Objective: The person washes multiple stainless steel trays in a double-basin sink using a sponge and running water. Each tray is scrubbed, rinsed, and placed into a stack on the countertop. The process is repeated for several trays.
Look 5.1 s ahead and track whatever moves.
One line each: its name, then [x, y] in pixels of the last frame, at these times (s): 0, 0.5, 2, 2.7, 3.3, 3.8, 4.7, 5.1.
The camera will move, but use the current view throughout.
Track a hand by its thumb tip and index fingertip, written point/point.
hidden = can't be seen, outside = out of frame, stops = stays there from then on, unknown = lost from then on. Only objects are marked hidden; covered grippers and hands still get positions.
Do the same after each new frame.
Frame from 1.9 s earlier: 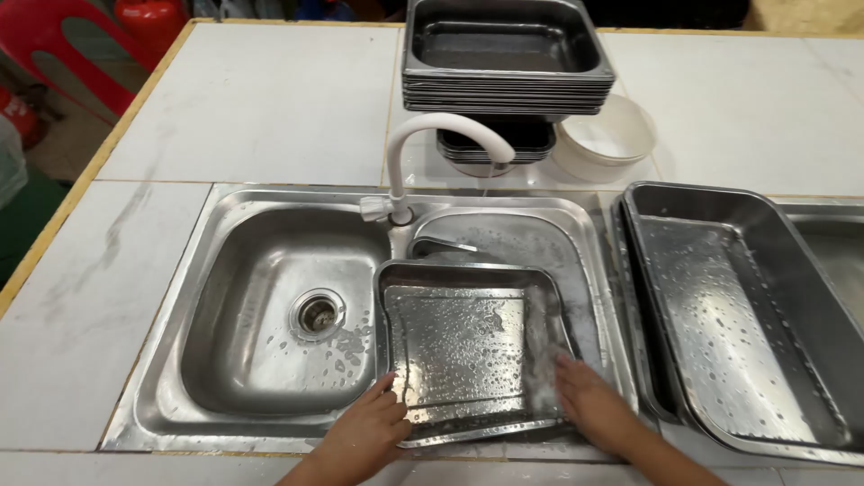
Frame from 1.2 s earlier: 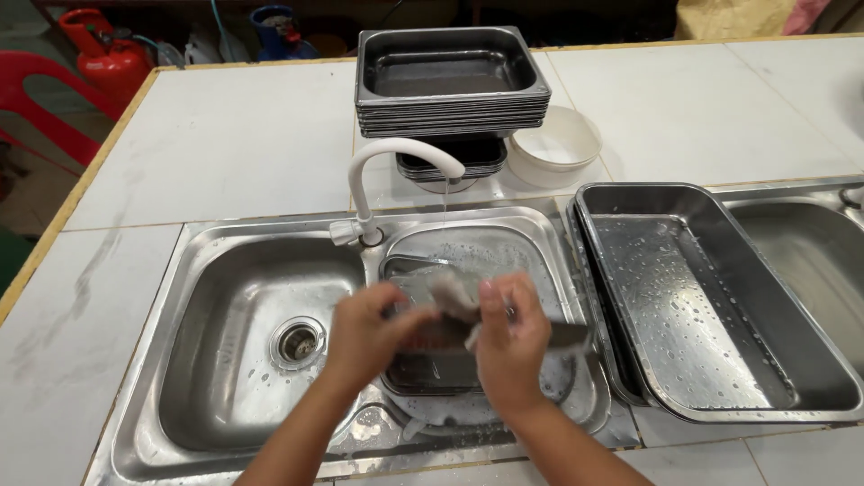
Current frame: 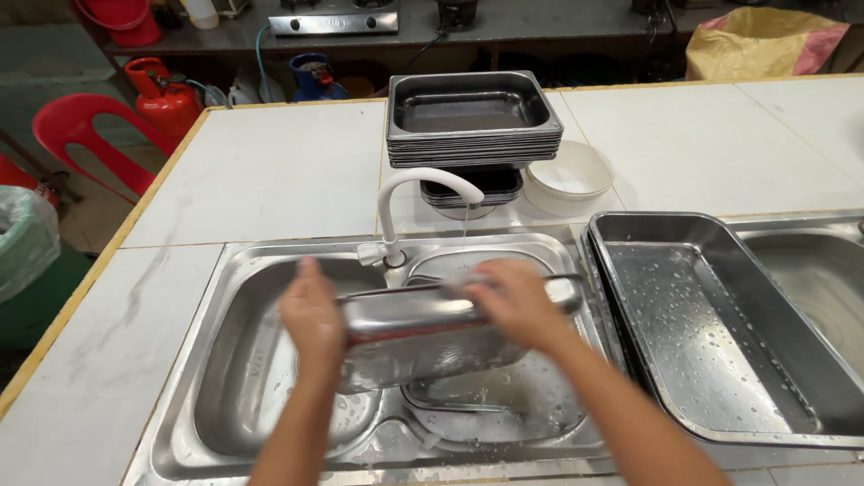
shallow stainless steel tray: [443, 333] [447, 282] [470, 347] [417, 349] [408, 345] [405, 386] [429, 376] [415, 383]
thin grey sponge pad: [466, 285] [498, 203] [456, 242] [495, 280] [536, 306] [473, 356] [345, 401] [509, 374]
left hand: [305, 259]/[323, 301] [382, 231]/[387, 265] [415, 294]/[401, 310] [325, 325]/[324, 355] [289, 332]/[306, 367] [314, 380]/[337, 395] [341, 404]/[347, 392] [331, 391]/[349, 405]
right hand: [470, 289]/[475, 269] [503, 207]/[502, 192] [450, 237]/[458, 224] [507, 269]/[500, 267] [541, 274]/[522, 273] [467, 369]/[483, 345] [354, 426]/[352, 391] [511, 368]/[514, 346]

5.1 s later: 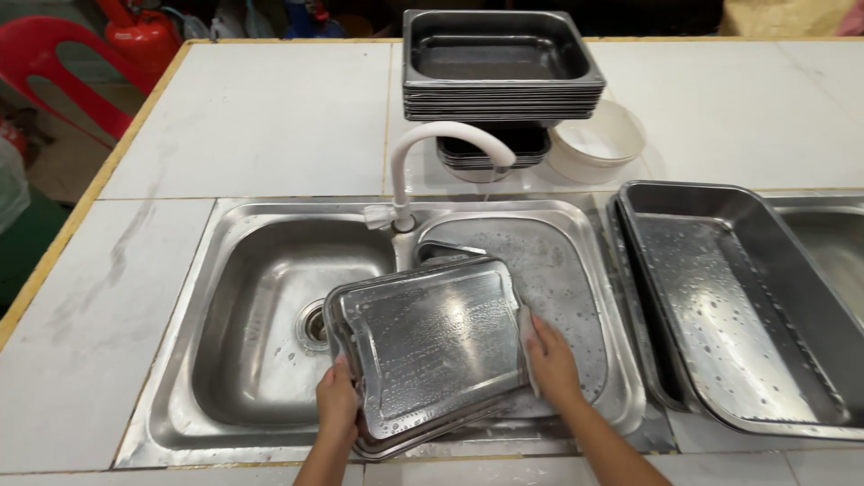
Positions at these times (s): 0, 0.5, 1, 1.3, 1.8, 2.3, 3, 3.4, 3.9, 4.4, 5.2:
shallow stainless steel tray: [429, 351] [446, 308] [455, 296] [595, 272] [729, 263] [715, 261] [725, 278] stops
shallow stainless steel tray: hidden hidden hidden hidden [506, 314] [506, 314] [497, 314] [490, 314] [495, 309] [510, 282] [419, 345]
thin grey sponge pad: [528, 344] [552, 338] [573, 333] [564, 345] [588, 332] [608, 344] [565, 349] [538, 347] [550, 330] [564, 332] [340, 316]
left hand: [341, 358]/[360, 372] [378, 365]/[400, 361] [416, 343]/[420, 353] [615, 367]/[585, 346] [758, 348]/[786, 336] [776, 352]/[797, 339] [473, 331]/[459, 296] [430, 330]/[420, 312] [459, 312]/[446, 311] [498, 304]/[499, 299] [347, 372]/[353, 371]
right hand: [530, 339]/[534, 316] [549, 336]/[533, 328] [577, 306]/[565, 298] [576, 318]/[559, 321] [609, 340]/[587, 336] [626, 350]/[589, 348] [569, 337]/[565, 328] [538, 334]/[536, 327] [549, 335]/[557, 323] [561, 338]/[574, 321] [359, 361]/[342, 323]

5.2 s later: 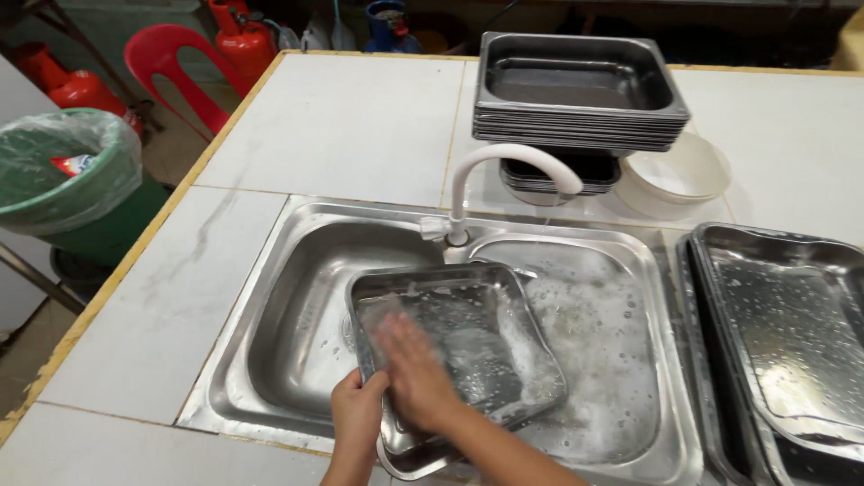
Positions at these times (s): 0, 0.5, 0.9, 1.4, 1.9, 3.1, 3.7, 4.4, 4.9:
shallow stainless steel tray: [456, 362] [463, 355] [462, 335] [473, 330] [466, 334] [466, 333] [488, 348] [467, 350] [470, 368]
thin grey sponge pad: [385, 321] [412, 299] [377, 337] [450, 394] [474, 396] [475, 446] [482, 438] [445, 459] [510, 428]
left hand: [384, 376]/[390, 377] [382, 364]/[391, 374] [365, 323]/[387, 342] [389, 329]/[393, 356] [371, 352]/[368, 349] [419, 381]/[408, 365] [428, 407]/[420, 399] [391, 374]/[376, 360] [384, 392]/[380, 376]
right hand: [397, 368]/[385, 329] [406, 331]/[404, 305] [370, 366]/[380, 333] [461, 422]/[444, 402] [491, 423]/[476, 395] [452, 480]/[447, 454] [465, 469]/[452, 445] outside/[443, 464] [514, 466]/[503, 434]

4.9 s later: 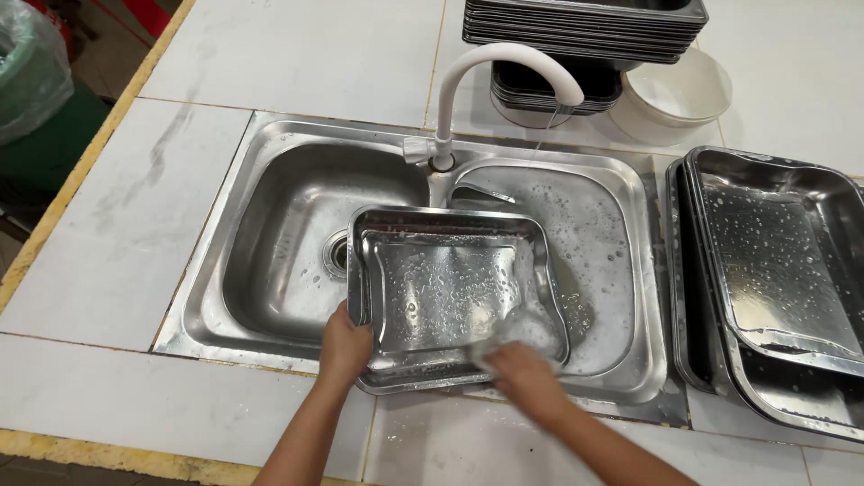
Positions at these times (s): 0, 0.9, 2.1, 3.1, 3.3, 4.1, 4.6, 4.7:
shallow stainless steel tray: [455, 297] [455, 303] [456, 302] [462, 301] [455, 299] [472, 299] [485, 306] [488, 305]
thin grey sponge pad: [494, 351] [429, 348] [500, 327] [426, 258] [502, 247] [543, 279] [504, 354] [449, 355]
left hand: [368, 321]/[363, 306] [372, 330]/[373, 331] [379, 338]/[381, 343] [379, 324]/[372, 340] [372, 323]/[360, 318] [382, 315]/[379, 309] [408, 323]/[404, 333] [411, 316]/[408, 337]
right hand: [498, 385]/[487, 357] [442, 379]/[434, 357] [493, 340]/[493, 327] [424, 293]/[421, 261] [477, 263]/[492, 238] [554, 303]/[545, 279] [511, 369]/[503, 366] [460, 378]/[449, 363]

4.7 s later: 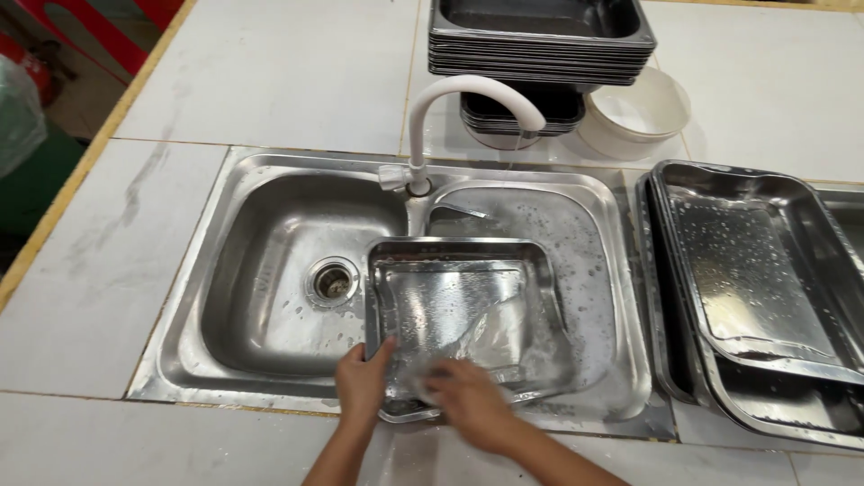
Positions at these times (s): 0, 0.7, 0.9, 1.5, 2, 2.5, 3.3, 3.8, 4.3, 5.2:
shallow stainless steel tray: [467, 324] [463, 323] [470, 320] [439, 310] [480, 306] [501, 276] [485, 318] [459, 324] [527, 285] [542, 289]
thin grey sponge pad: [429, 378] [433, 265] [378, 280] [465, 374] [610, 285] [389, 221] [388, 238] [572, 241] [595, 162] [620, 176]
left hand: [389, 340]/[388, 361] [372, 335]/[382, 370] [368, 333]/[385, 362] [342, 321]/[332, 306] [334, 235]/[343, 282] [371, 182]/[394, 224] [359, 227]/[373, 261] [315, 242]/[331, 273] [479, 204]/[462, 251] [449, 217]/[451, 243]
right hand: [441, 401]/[430, 386] [444, 301]/[427, 263] [376, 303]/[377, 273] [484, 396]/[462, 372] [593, 303]/[600, 285] [410, 236]/[398, 194] [408, 249]/[412, 237] [575, 237]/[565, 236] [634, 163]/[597, 143] [652, 182]/[629, 162]

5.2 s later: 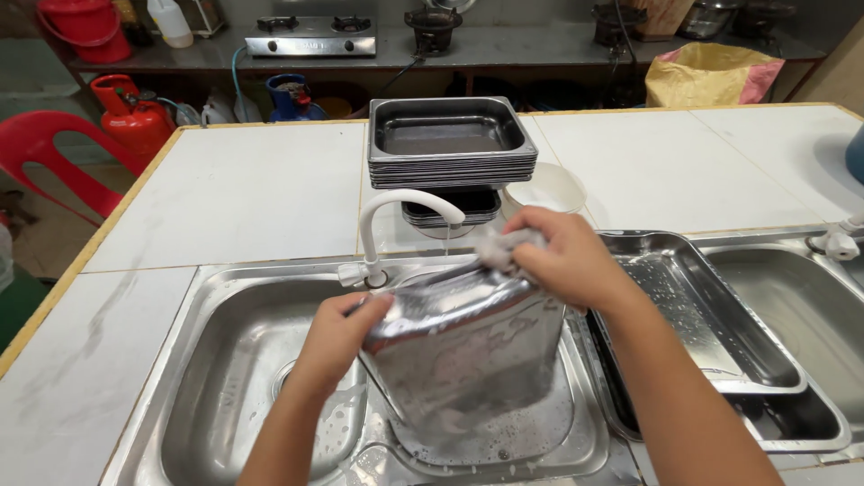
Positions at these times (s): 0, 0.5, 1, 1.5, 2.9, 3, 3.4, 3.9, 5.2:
shallow stainless steel tray: [466, 344] [422, 368] [399, 364] [393, 365] [383, 410] [383, 402] [431, 345] [480, 340] [690, 286]
thin grey sponge pad: [504, 250] [419, 272] [423, 282] [505, 292] [463, 342] [470, 338] [534, 380] [537, 395] hidden
left hand: [386, 297]/[393, 318] [344, 340]/[345, 363] [313, 360]/[316, 390] [276, 365]/[287, 406] [280, 428]/[306, 439] [278, 426]/[305, 437] [337, 388]/[363, 396] [492, 404]/[467, 383] [726, 390]/[692, 362]
right hand: [523, 251]/[508, 239] [438, 277]/[419, 260] [434, 284]/[428, 270] [513, 274]/[501, 276] [465, 343]/[463, 332] [470, 339]/[468, 332] [546, 341]/[525, 333] [526, 370]/[512, 363] [577, 385]/[559, 386]

